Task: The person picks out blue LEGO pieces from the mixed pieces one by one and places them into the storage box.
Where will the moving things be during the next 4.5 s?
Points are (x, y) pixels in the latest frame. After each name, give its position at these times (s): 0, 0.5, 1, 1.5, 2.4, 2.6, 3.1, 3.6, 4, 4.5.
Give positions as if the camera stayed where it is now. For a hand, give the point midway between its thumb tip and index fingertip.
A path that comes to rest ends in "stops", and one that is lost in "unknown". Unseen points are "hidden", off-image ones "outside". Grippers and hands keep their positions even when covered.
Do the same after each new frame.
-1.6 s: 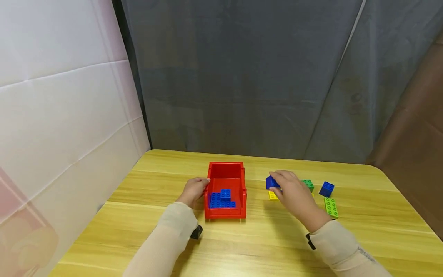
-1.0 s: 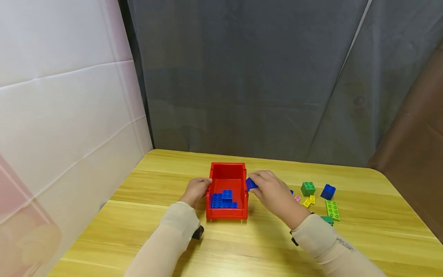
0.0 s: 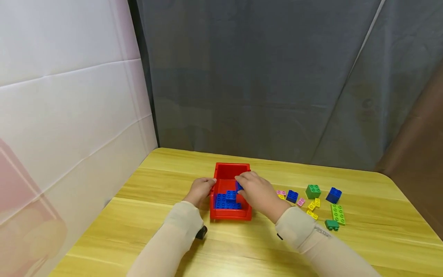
right hand: (227, 186) (225, 187) (225, 189) (226, 189) (226, 192) stops

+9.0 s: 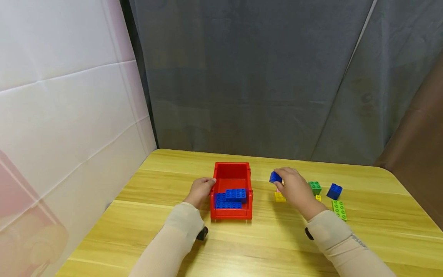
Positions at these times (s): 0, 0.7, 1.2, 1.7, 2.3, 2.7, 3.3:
blue square LEGO brick: (276, 178) (252, 176) (236, 178) (230, 179) (224, 183) (222, 183) hidden
right hand: (265, 176) (241, 176) (224, 177) (218, 179) (213, 182) (211, 182) unknown

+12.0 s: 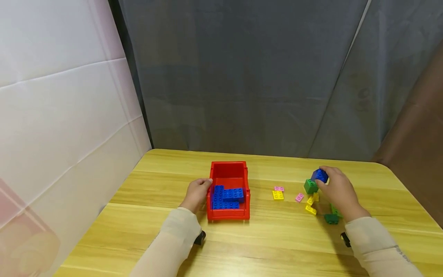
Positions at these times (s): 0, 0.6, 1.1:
blue square LEGO brick: (320, 176) (293, 177) hidden
right hand: (307, 175) (281, 176) unknown

